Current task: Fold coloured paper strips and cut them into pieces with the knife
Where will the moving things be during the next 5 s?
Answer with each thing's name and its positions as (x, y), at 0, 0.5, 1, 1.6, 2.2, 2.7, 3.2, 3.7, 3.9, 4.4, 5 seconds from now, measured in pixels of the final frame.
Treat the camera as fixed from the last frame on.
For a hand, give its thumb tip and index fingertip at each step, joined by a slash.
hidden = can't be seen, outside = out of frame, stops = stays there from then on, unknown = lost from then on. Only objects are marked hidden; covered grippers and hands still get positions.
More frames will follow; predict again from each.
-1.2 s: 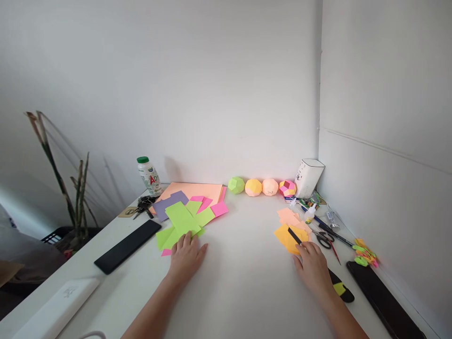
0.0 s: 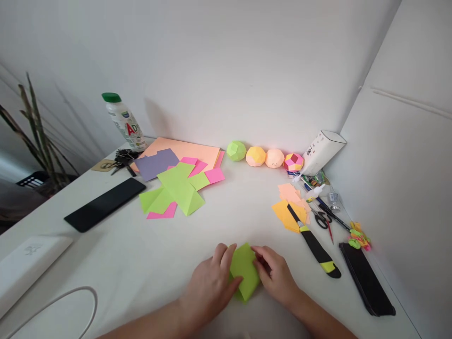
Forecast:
green paper strip: (244, 271) (246, 261) (244, 261) (241, 257) (240, 251) (239, 251) (239, 251) (239, 251) (239, 252) (240, 255) (246, 259)
left hand: (234, 273)/(236, 252) (236, 283)/(242, 268) (239, 283)/(243, 272) (242, 286)/(245, 271) (244, 289)/(244, 271) (243, 288)/(244, 270) (243, 288)/(243, 270) (242, 285)/(243, 270) (242, 286)/(243, 270) (240, 278)/(243, 271) (255, 283)/(253, 255)
right hand: (259, 260)/(250, 250) (263, 252)/(257, 241) (261, 256)/(250, 245) (260, 256)/(249, 243) (259, 256)/(249, 242) (260, 256)/(249, 242) (260, 257)/(249, 243) (260, 257)/(248, 241) (260, 257)/(249, 242) (261, 256)/(248, 241) (257, 260)/(250, 248)

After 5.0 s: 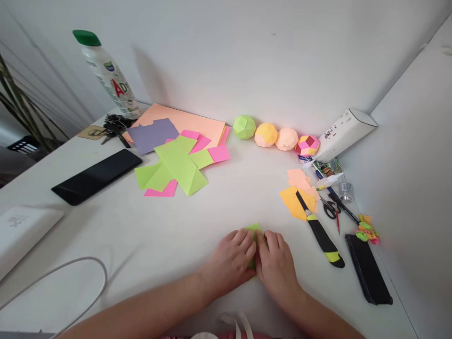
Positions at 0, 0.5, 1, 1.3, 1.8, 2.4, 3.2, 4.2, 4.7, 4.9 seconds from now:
green paper strip: (254, 248) (259, 250) (259, 249) (260, 250) (259, 248) (249, 246) (246, 243) (247, 236) (247, 271) (247, 269)
left hand: (258, 267)/(258, 241) (258, 276)/(253, 245) (261, 279)/(253, 247) (259, 279)/(253, 247) (257, 280)/(253, 247) (243, 273)/(248, 242) (243, 268)/(240, 251) (238, 245)/(243, 252) (244, 263)/(244, 265) (244, 263)/(243, 264)
right hand: (262, 246)/(255, 233) (279, 252)/(276, 236) (261, 269)/(263, 233) (266, 267)/(269, 225) (272, 241)/(273, 216) (266, 238)/(260, 224) (255, 257)/(254, 259) (256, 262)/(249, 247) (253, 264)/(250, 269) (253, 263)/(249, 268)

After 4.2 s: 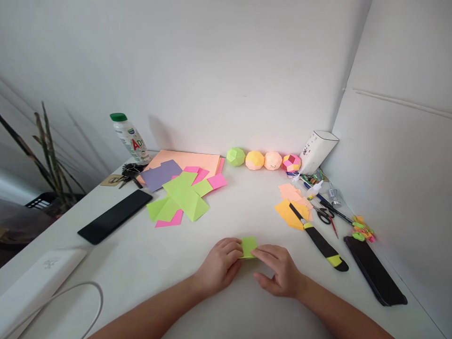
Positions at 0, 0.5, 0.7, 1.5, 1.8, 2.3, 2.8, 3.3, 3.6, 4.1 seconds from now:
green paper strip: (247, 248) (251, 281) (251, 280) (249, 266) (249, 258) (257, 266) (246, 258) (245, 262) (248, 268) (252, 272)
left hand: (240, 259)/(246, 265) (247, 273)/(247, 277) (247, 274)/(247, 276) (240, 266)/(240, 272) (240, 271)/(242, 277) (251, 278)/(247, 274) (241, 246)/(238, 256) (239, 251)/(236, 246) (242, 265)/(242, 275) (239, 277)/(247, 278)
right hand: (258, 270)/(249, 258) (255, 273)/(253, 279) (255, 273)/(253, 279) (256, 273)/(254, 260) (261, 266)/(259, 272) (266, 259)/(265, 263) (270, 266)/(258, 252) (257, 275)/(251, 284) (258, 279)/(258, 292) (262, 279)/(262, 286)

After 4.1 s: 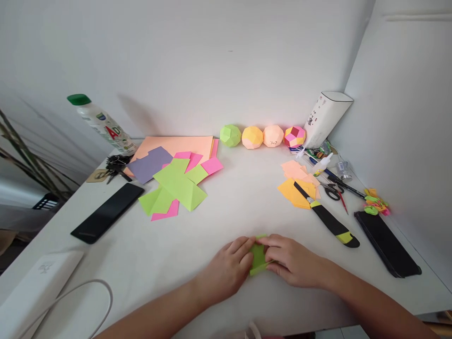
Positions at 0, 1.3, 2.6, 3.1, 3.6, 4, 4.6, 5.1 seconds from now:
green paper strip: (258, 256) (256, 250) (253, 248) (252, 247) (252, 247) (252, 246) (254, 250) (254, 252)
left hand: (245, 262)/(253, 262) (247, 255)/(247, 263) (247, 257)/(245, 267) (247, 256)/(248, 253) (248, 261)/(252, 257) (247, 260)/(251, 256) (252, 272)/(254, 270) (248, 272)/(252, 265)
right hand: (269, 264)/(269, 271) (265, 253)/(271, 256) (265, 239)/(265, 251) (265, 239)/(265, 249) (265, 239)/(265, 249) (266, 240)/(265, 250) (267, 240)/(268, 253) (268, 241)/(269, 255)

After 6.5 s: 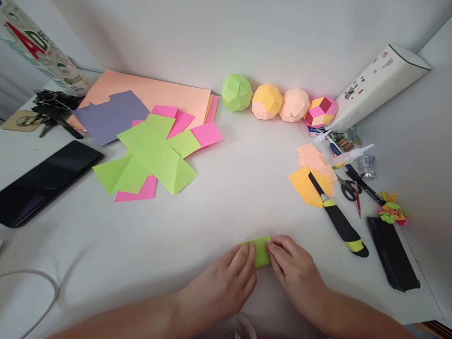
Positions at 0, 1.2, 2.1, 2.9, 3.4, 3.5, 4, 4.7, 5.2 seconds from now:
green paper strip: (258, 252) (257, 252) (257, 259) (254, 273) (254, 288) (254, 288) (245, 262) (264, 260) (259, 266)
left hand: (248, 282)/(254, 266) (240, 298)/(252, 268) (243, 283)/(234, 288) (253, 263)/(245, 269) (256, 270)/(242, 272) (256, 269)/(241, 269) (242, 248)/(231, 249) (244, 250)/(237, 247) (242, 248)/(236, 254)
right hand: (277, 248)/(267, 253) (265, 258)/(264, 253) (271, 266)/(267, 260) (263, 264)/(266, 269) (259, 269)/(261, 271) (261, 267)/(262, 268) (268, 249)/(268, 248) (269, 254)/(274, 257) (265, 257)/(269, 262)

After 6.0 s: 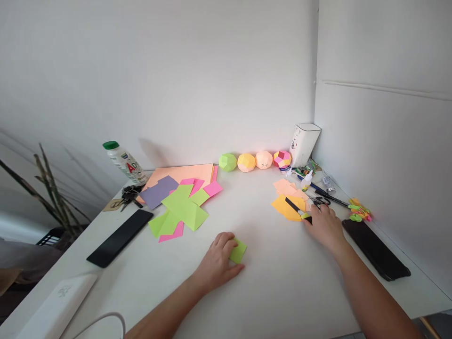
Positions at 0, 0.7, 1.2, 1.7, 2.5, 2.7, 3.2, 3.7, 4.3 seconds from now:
black and lime utility knife: (315, 224) (284, 246) (281, 250) (281, 250) (282, 250) (282, 249) (281, 249) (282, 248) (284, 263)
left hand: (239, 262)/(239, 250) (235, 262)/(242, 244) (234, 262)/(241, 245) (235, 262)/(241, 245) (234, 262)/(241, 246) (234, 262)/(241, 246) (234, 262)/(242, 247) (235, 262)/(242, 247) (251, 294)/(249, 249)
right hand: (305, 217)/(309, 209) (289, 247)/(270, 241) (285, 254)/(266, 248) (284, 254)/(267, 248) (284, 254)/(266, 248) (284, 254)/(267, 248) (284, 253)/(267, 247) (283, 254)/(266, 247) (281, 266)/(270, 259)

